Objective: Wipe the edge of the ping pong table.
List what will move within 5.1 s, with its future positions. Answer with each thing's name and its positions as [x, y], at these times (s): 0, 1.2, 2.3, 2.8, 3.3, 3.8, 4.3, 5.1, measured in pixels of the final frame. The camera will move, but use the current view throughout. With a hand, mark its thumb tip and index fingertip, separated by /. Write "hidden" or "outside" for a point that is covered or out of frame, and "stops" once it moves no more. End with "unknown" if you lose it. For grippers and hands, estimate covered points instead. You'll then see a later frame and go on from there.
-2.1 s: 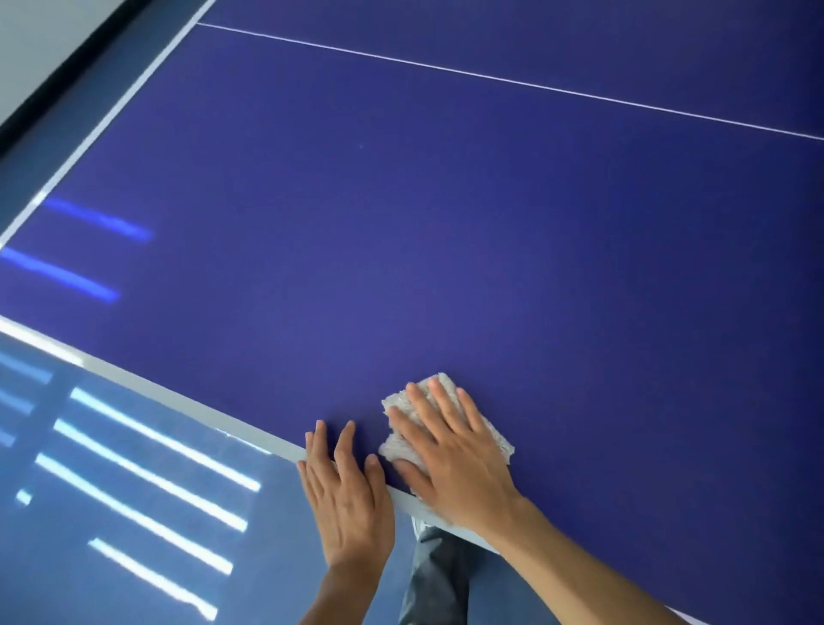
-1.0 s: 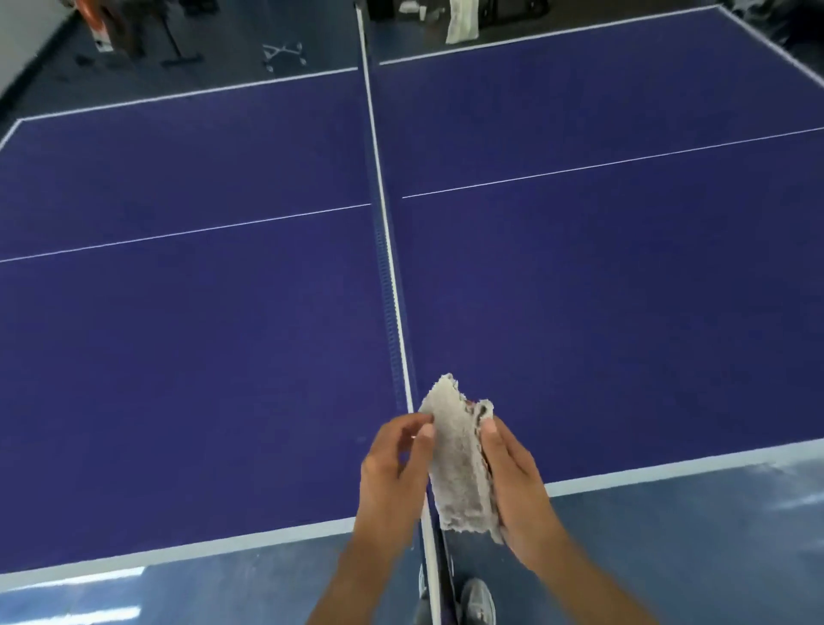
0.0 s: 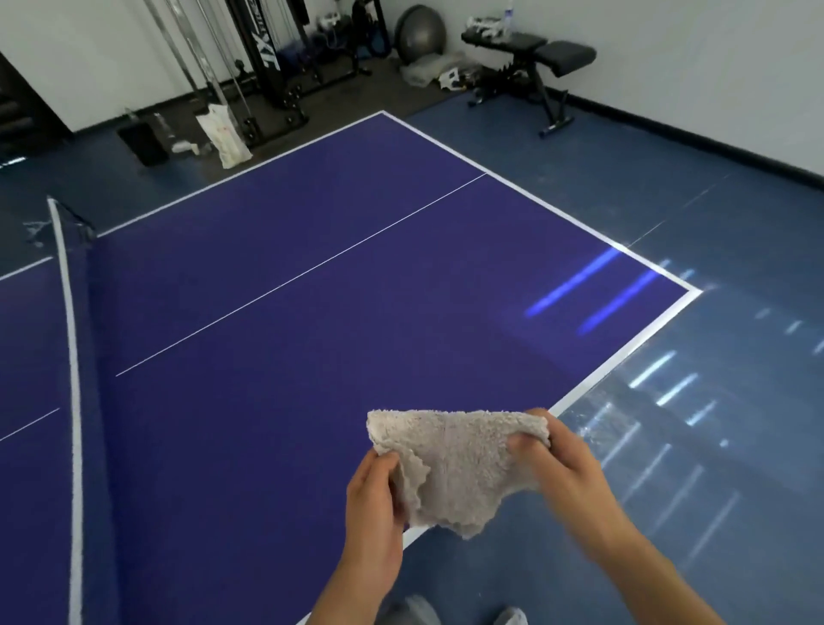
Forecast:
light gray cleaning cloth: [456, 464] [717, 258] [659, 280] [636, 272] [598, 244] [596, 240] [616, 248] [563, 221]
left hand: [400, 459]/[417, 462] [703, 243]/[697, 229] [623, 278]/[608, 268] [624, 278]/[607, 269] [624, 277]/[608, 267] [624, 275]/[608, 266] [582, 234]/[569, 232] [552, 220]/[542, 220]
right hand: [515, 436]/[515, 453] [712, 260]/[731, 264] [664, 275]/[653, 277] [637, 269]/[629, 269] [595, 244]/[593, 251] [594, 237]/[588, 250] [614, 243]/[605, 257] [561, 216]/[555, 229]

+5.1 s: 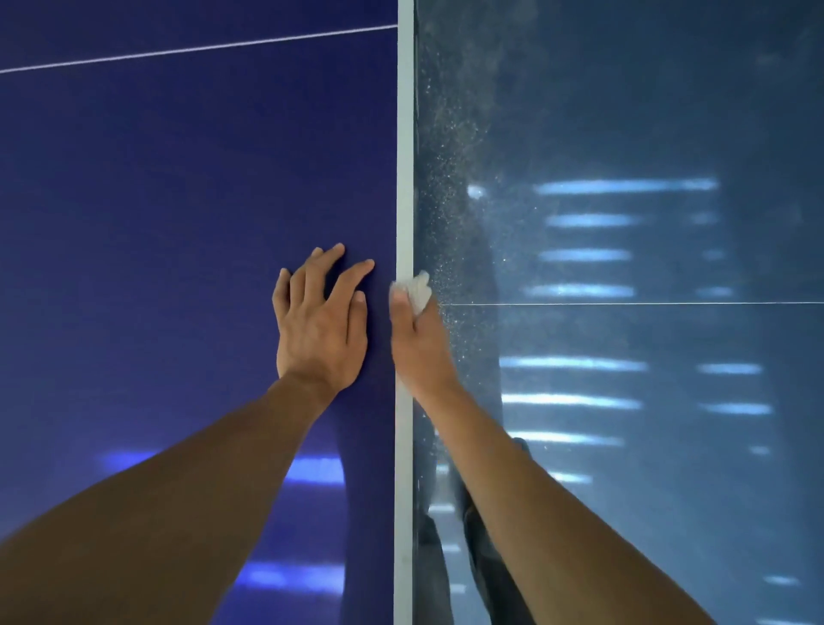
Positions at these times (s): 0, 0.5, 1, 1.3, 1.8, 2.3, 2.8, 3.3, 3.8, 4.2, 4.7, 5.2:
light gray cleaning cloth: [415, 292] [413, 303] [407, 256] [408, 123] [411, 119] [409, 112] [412, 123] [417, 10] outside outside outside outside
left hand: [349, 292]/[358, 264] [351, 293]/[357, 265] [354, 291]/[357, 265] [359, 295]/[359, 266] [362, 293]/[361, 263] [357, 218]/[344, 199] [349, 22]/[343, 2] [345, 21]/[342, 4] [347, 26]/[343, 9] [347, 20]/[343, 4] [347, 17]/[343, 5] outside/[344, 10]
right hand: [395, 288]/[395, 294] [390, 306]/[395, 294] [390, 264]/[391, 237] [385, 124]/[391, 133] [392, 120]/[393, 126] [390, 112]/[393, 111] [392, 116]/[400, 117] outside/[409, 8] outside outside outside outside

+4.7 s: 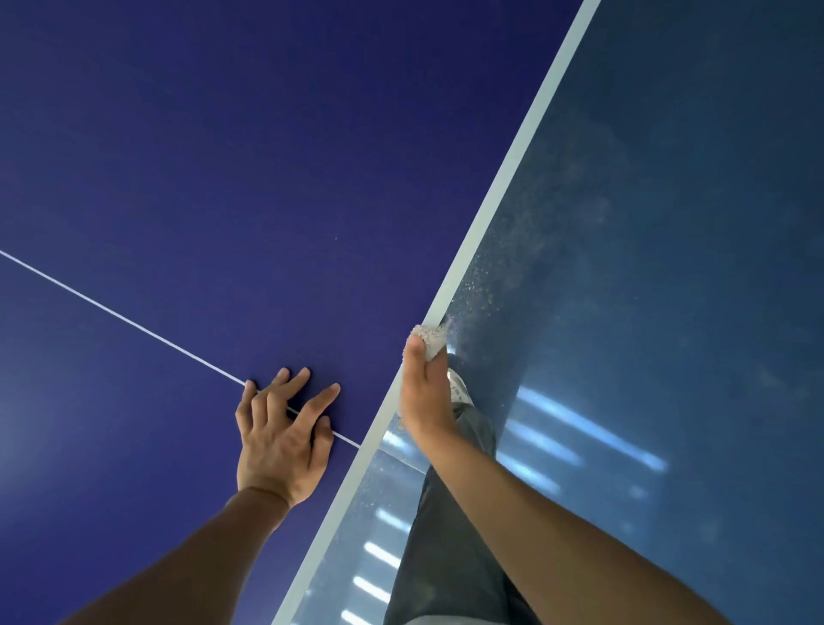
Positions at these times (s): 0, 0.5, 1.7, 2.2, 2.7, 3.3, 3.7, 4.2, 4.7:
light gray cleaning cloth: [431, 340] [458, 289] [571, 52] outside [598, 4] outside outside outside outside
left hand: [318, 412]/[326, 381] [320, 403]/[328, 381] [487, 105]/[480, 79] [499, 34]/[488, 11] [500, 33]/[485, 14] [497, 38]/[484, 21] [501, 35]/[488, 17] [499, 37]/[490, 15] outside
right hand: [414, 340]/[417, 331] [437, 287]/[449, 279] [555, 45]/[550, 58] outside outside/[587, 6] outside outside outside outside

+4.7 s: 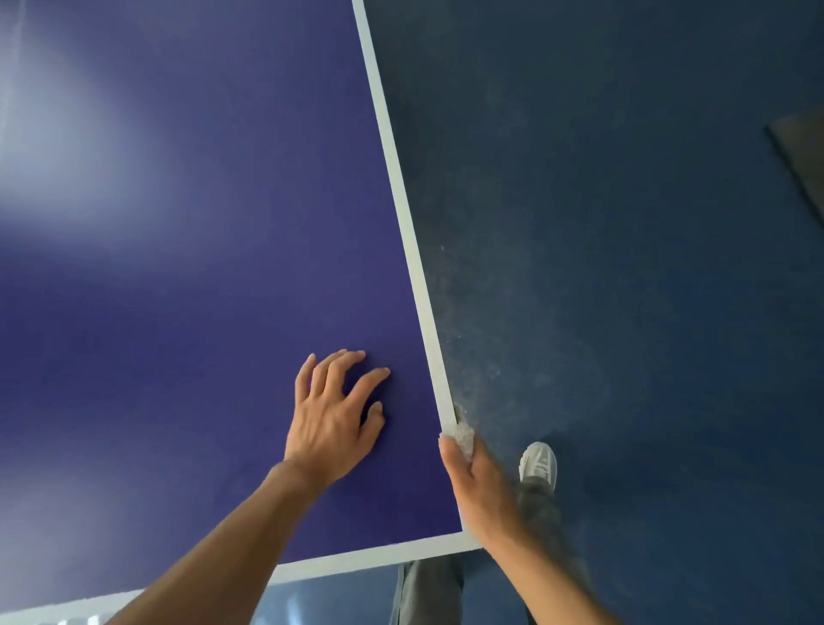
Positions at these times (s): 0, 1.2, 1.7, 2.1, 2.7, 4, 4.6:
light gray cleaning cloth: [462, 438] [442, 346] [424, 265] [403, 171] [400, 170] [370, 25] [365, 2]
left hand: [372, 398]/[377, 370] [383, 293]/[387, 268] [382, 298]/[385, 269] [383, 302]/[387, 272] [382, 299]/[385, 271] [334, 47]/[331, 33] [335, 46]/[332, 38]
right hand: [442, 435]/[445, 424] [428, 340]/[439, 320] [406, 260]/[414, 254] [390, 168]/[391, 192] [381, 163]/[391, 182] [355, 12]/[369, 25] outside/[362, 8]

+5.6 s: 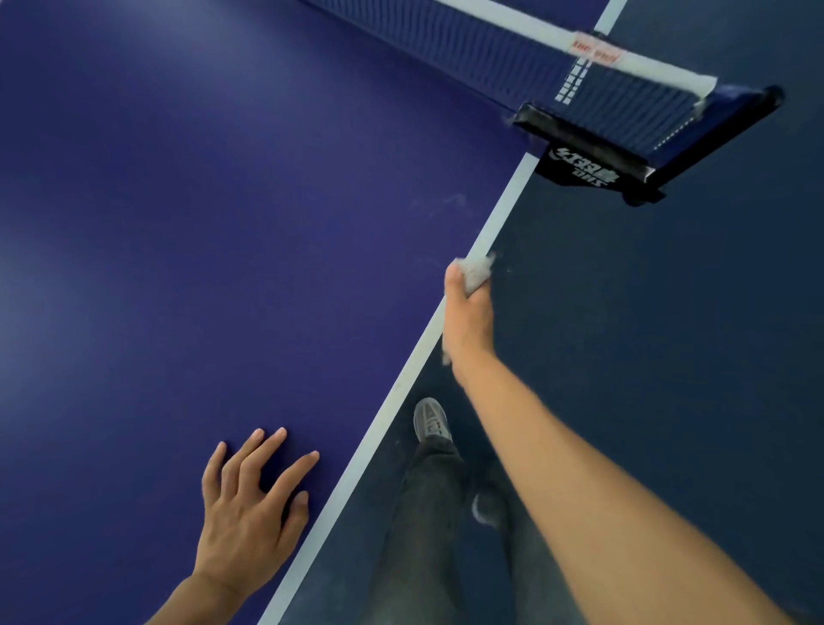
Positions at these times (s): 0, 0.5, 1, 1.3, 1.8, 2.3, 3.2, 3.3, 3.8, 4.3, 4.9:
light gray cleaning cloth: [474, 273] [521, 188] [512, 210] [491, 210] [420, 275] [634, 108] [585, 69] [610, 22] [611, 26] [614, 21] outside
left hand: [297, 476]/[306, 446] [415, 247]/[410, 214] [420, 204]/[422, 178] [395, 204]/[401, 170] [331, 283]/[330, 254] [465, 130]/[459, 88] outside [569, 2]/outside outside outside outside
right hand: [450, 264]/[468, 260] [502, 174]/[508, 183] [495, 194]/[510, 197] [469, 234]/[515, 200] [402, 320]/[386, 271] [650, 98]/[626, 83] [584, 44]/[573, 73] [611, 1]/[606, 29] [602, 3]/[609, 27] outside/[602, 22] outside

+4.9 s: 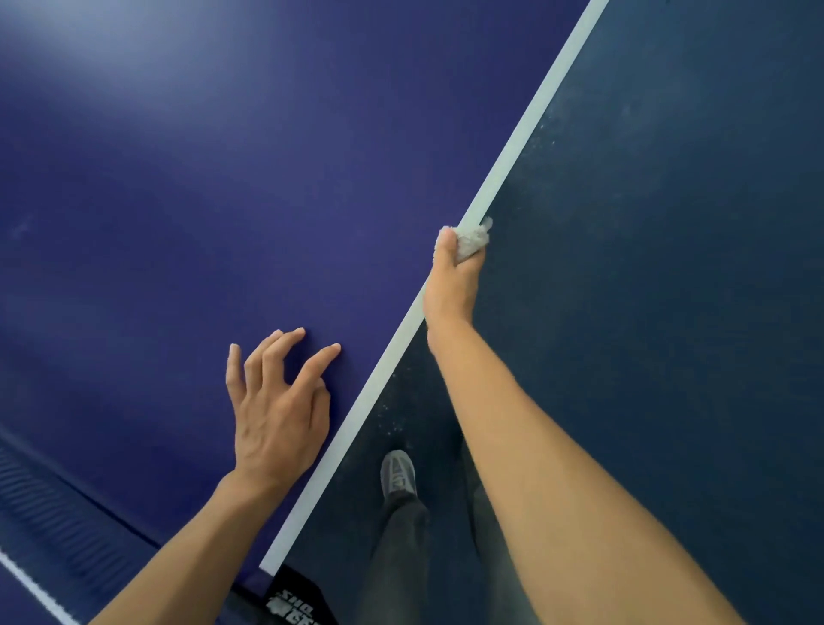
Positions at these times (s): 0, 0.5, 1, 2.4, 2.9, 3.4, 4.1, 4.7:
light gray cleaning cloth: [469, 240] [508, 178] [549, 104] [600, 23] [602, 10] outside outside outside
left hand: [306, 375]/[322, 344] [434, 167]/[449, 138] [433, 161]/[447, 136] [441, 160]/[445, 139] [463, 112]/[460, 103] outside outside outside
right hand: [446, 230]/[480, 222] [487, 162]/[512, 165] [531, 83]/[535, 104] outside/[580, 35] outside/[575, 19] outside outside outside

